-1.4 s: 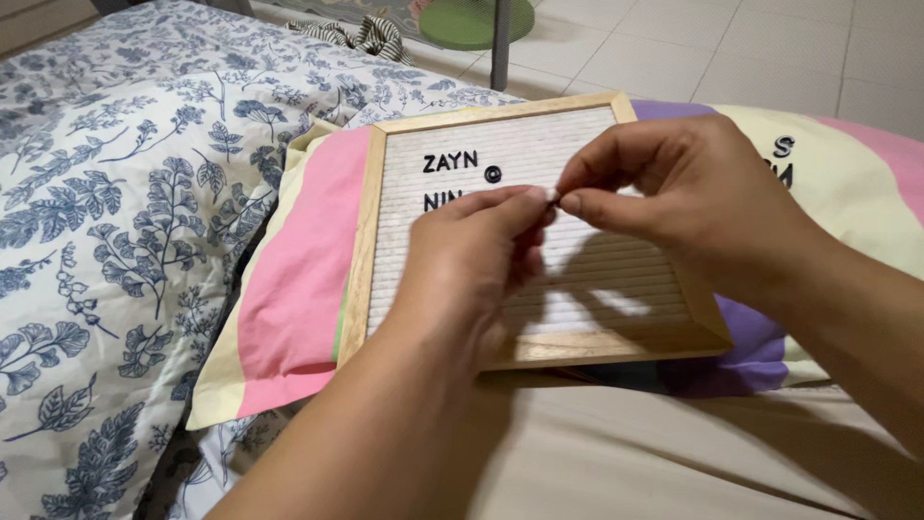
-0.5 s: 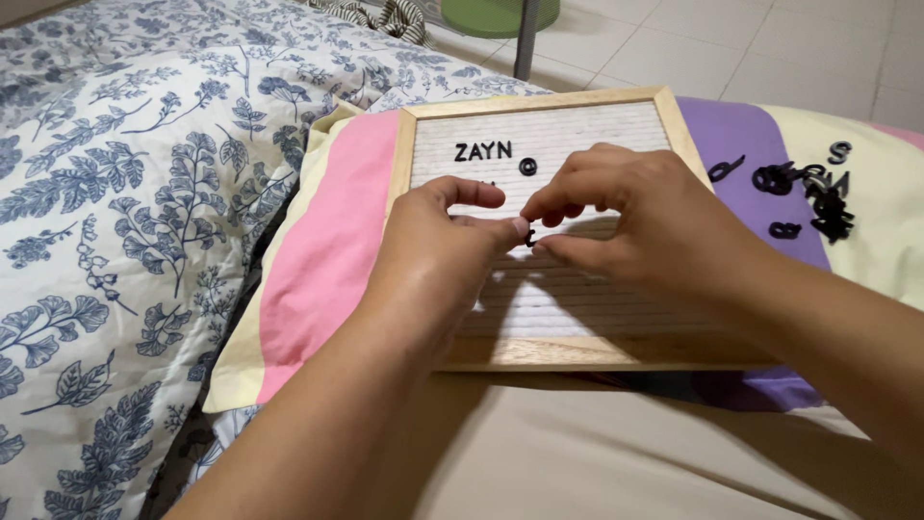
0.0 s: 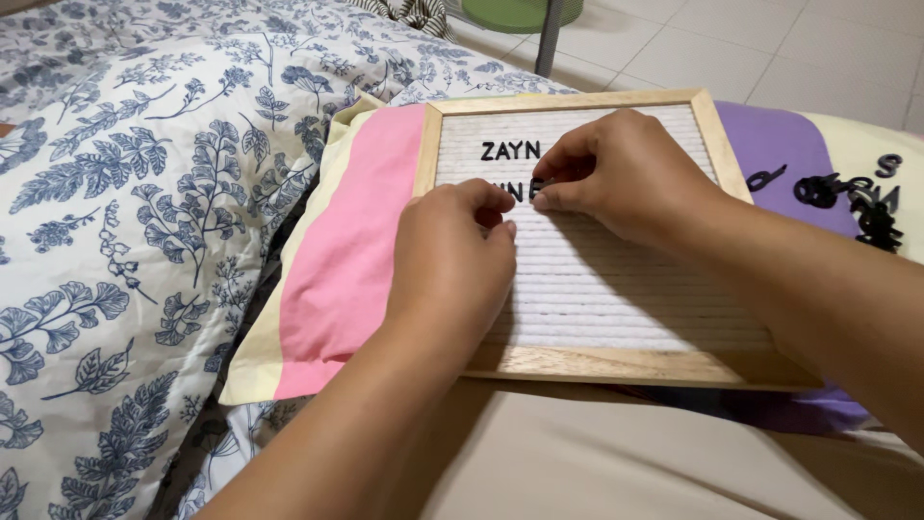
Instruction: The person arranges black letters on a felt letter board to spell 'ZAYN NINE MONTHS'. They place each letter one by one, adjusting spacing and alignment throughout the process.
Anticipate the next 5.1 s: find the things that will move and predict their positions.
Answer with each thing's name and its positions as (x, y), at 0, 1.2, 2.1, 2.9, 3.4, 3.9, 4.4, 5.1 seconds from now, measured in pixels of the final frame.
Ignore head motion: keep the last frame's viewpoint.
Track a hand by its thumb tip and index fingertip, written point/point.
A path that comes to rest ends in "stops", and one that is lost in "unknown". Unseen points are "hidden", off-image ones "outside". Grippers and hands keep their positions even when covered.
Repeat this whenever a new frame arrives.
left hand: (507, 225)/(506, 205) (506, 230)/(527, 194) (511, 231)/(527, 198) (523, 211)/(525, 211) (521, 220)/(523, 223) (521, 222)/(522, 224) (474, 215)/(489, 193) (464, 213)/(480, 190)
right hand: (541, 204)/(542, 175) (568, 203)/(534, 185) (579, 217)/(535, 196) (579, 222)/(537, 191) (576, 229)/(537, 198) (574, 226)/(535, 197) (595, 216)/(539, 182) (580, 218)/(525, 190)

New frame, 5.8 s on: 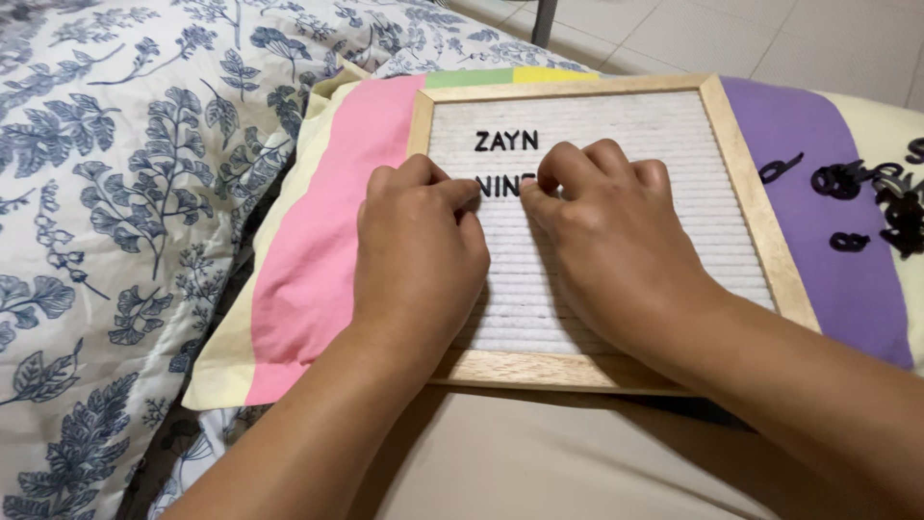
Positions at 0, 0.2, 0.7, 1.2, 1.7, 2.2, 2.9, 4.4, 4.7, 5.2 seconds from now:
black plastic letter E: (527, 183) (528, 186) (537, 183) (539, 183) (533, 185) (537, 184) (538, 186) (554, 183) stops
left hand: (462, 212)/(476, 192) (466, 219)/(478, 197) (487, 226)/(504, 204) (479, 228)/(498, 205) (486, 231)/(500, 210) (483, 236)/(497, 212) (501, 230)/(528, 201) (538, 284)/(549, 258) (520, 244)/(535, 222) (536, 226)/(556, 196)
right hand: (560, 227)/(530, 193) (554, 230)/(529, 196) (595, 221)/(534, 192) (602, 217)/(537, 174) (583, 229)/(532, 197) (585, 231)/(537, 194) (580, 232)/(532, 196) (670, 296)/(637, 254) (668, 292)/(639, 255) (687, 289)/(656, 249)

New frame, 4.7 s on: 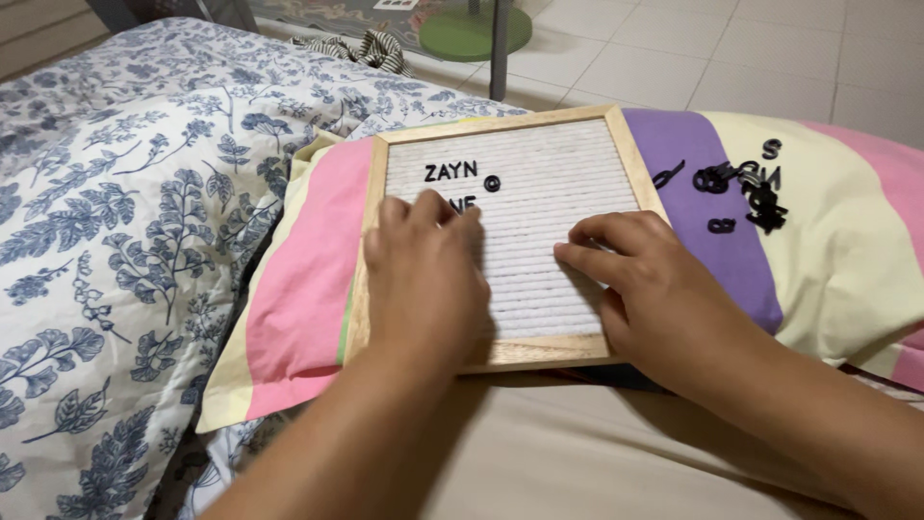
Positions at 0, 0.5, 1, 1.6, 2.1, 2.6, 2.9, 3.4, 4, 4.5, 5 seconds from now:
black plastic letter M: hidden hidden hidden hidden hidden hidden (667, 171) (515, 221) (511, 219) (507, 216) (512, 222)
left hand: (460, 255)/(473, 236) (474, 239)/(490, 212) (653, 222)/(673, 198) (677, 185)/(677, 176) (678, 179)/(675, 171) (678, 166)/(677, 162) (651, 170)/(644, 174) (503, 213)/(502, 218) (460, 221)/(465, 218) (474, 258)/(484, 235) (482, 257)/(494, 231)
right hand: (586, 282)/(559, 254) (600, 277)/(572, 247) (793, 230)/(753, 199) (737, 209)/(738, 185) (738, 212)/(734, 190) (737, 211)/(725, 176) (691, 195)/(682, 157) (536, 247)/(525, 215) (514, 231)/(513, 203) (518, 232)/(518, 205) (531, 221)/(525, 197)

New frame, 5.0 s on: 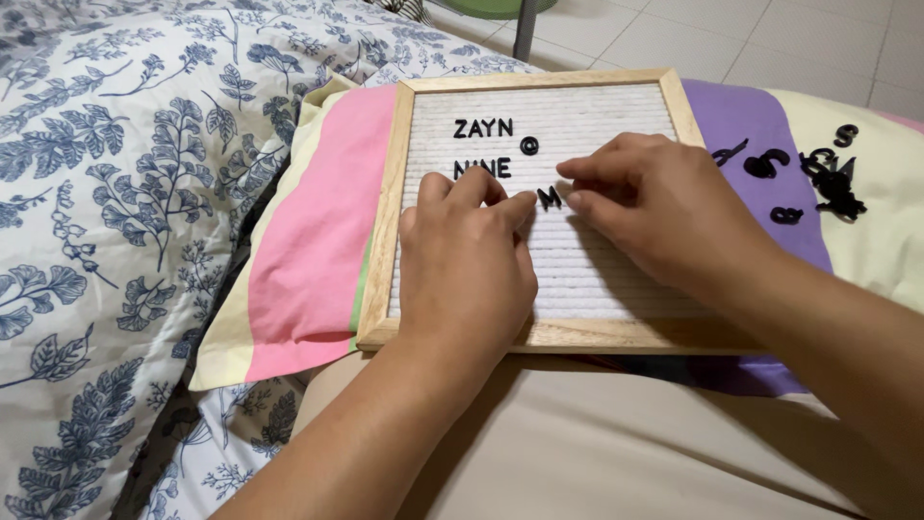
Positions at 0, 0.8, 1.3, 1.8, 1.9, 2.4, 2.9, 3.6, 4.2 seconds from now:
left hand: (514, 233)/(529, 206) (522, 246)/(541, 217) (514, 237)/(530, 204) (518, 225)/(524, 214) (519, 223)/(523, 218) (514, 226)/(515, 223) (519, 225)/(529, 208) (512, 225)/(527, 208) (516, 229)/(526, 197)
right hand: (570, 199)/(563, 172) (590, 219)/(556, 197) (587, 224)/(543, 194) (563, 221)/(540, 195) (561, 224)/(540, 196) (577, 234)/(543, 196) (596, 233)/(544, 192) (582, 242)/(536, 210) (604, 248)/(541, 196)

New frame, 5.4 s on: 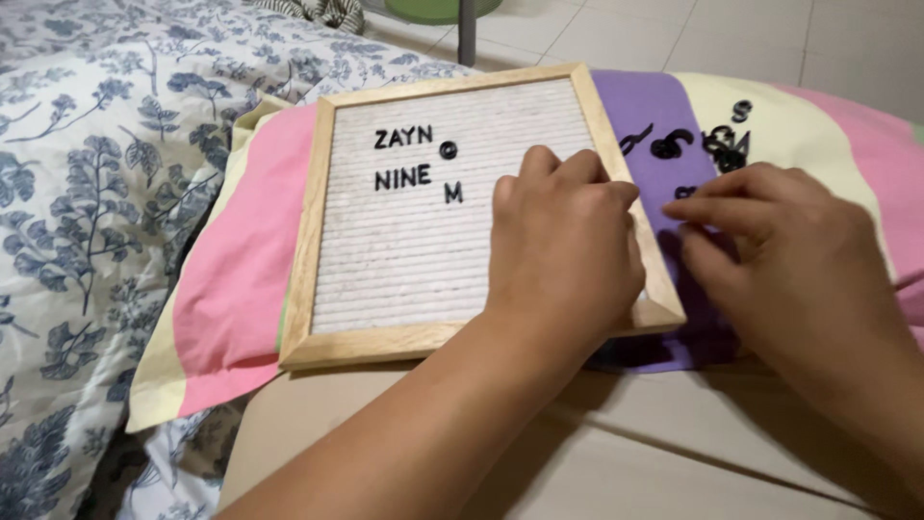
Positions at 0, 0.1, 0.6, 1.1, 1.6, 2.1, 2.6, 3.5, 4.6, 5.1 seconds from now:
black plastic letter O: hidden hidden hidden hidden hidden (700, 139) (670, 154) (482, 223) (467, 197) (464, 198)
left hand: (618, 224)/(633, 201) (626, 214)/(648, 192) (646, 172)/(646, 170) (655, 145)/(657, 144) (667, 158)/(663, 144) (706, 129)/(694, 144) (668, 150)/(676, 185) (472, 224)/(464, 238) (462, 251)/(469, 208) (469, 247)/(471, 210)
right hand: (692, 235)/(677, 204) (709, 225)/(702, 199) (707, 194)/(711, 167) (710, 182)/(715, 159) (695, 190)/(701, 164) (731, 158)/(728, 141) (717, 132)/(672, 131) (492, 211)/(491, 227) (469, 188)/(485, 206) (492, 191)/(479, 172)

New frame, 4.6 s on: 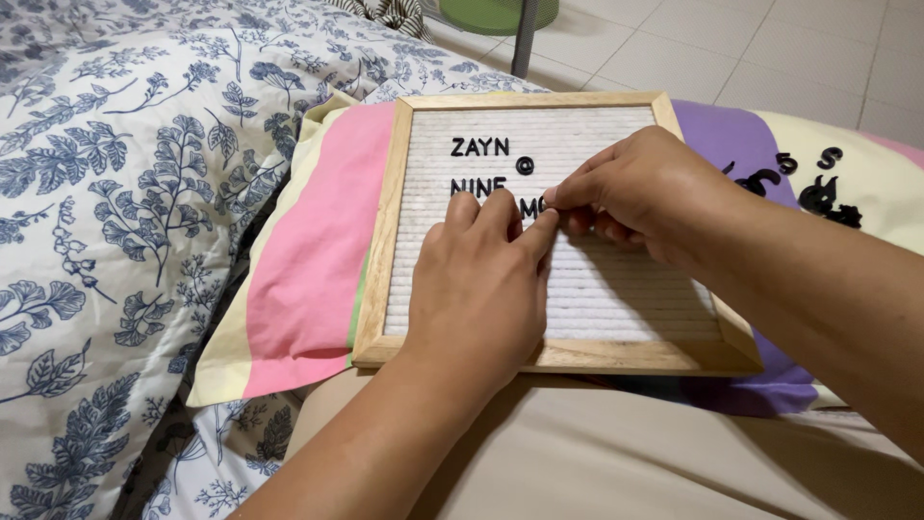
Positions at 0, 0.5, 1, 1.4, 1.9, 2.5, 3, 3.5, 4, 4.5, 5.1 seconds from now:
left hand: (542, 258)/(552, 216) (549, 254)/(553, 218) (549, 257)/(554, 217) (549, 252)/(557, 218) (541, 257)/(551, 225) (531, 254)/(533, 221) (528, 253)/(530, 221) (529, 253)/(529, 222) (548, 260)/(559, 222) (543, 252)/(549, 226) (542, 254)/(549, 227)
right hand: (549, 196)/(563, 216) (574, 202)/(561, 181) (614, 234)/(563, 214) (615, 232)/(560, 214) (608, 229)/(565, 206) (596, 242)/(544, 216) (614, 247)/(550, 220) (573, 258)/(550, 222) (609, 236)/(556, 210) (611, 245)/(551, 216) (611, 245)/(550, 211)

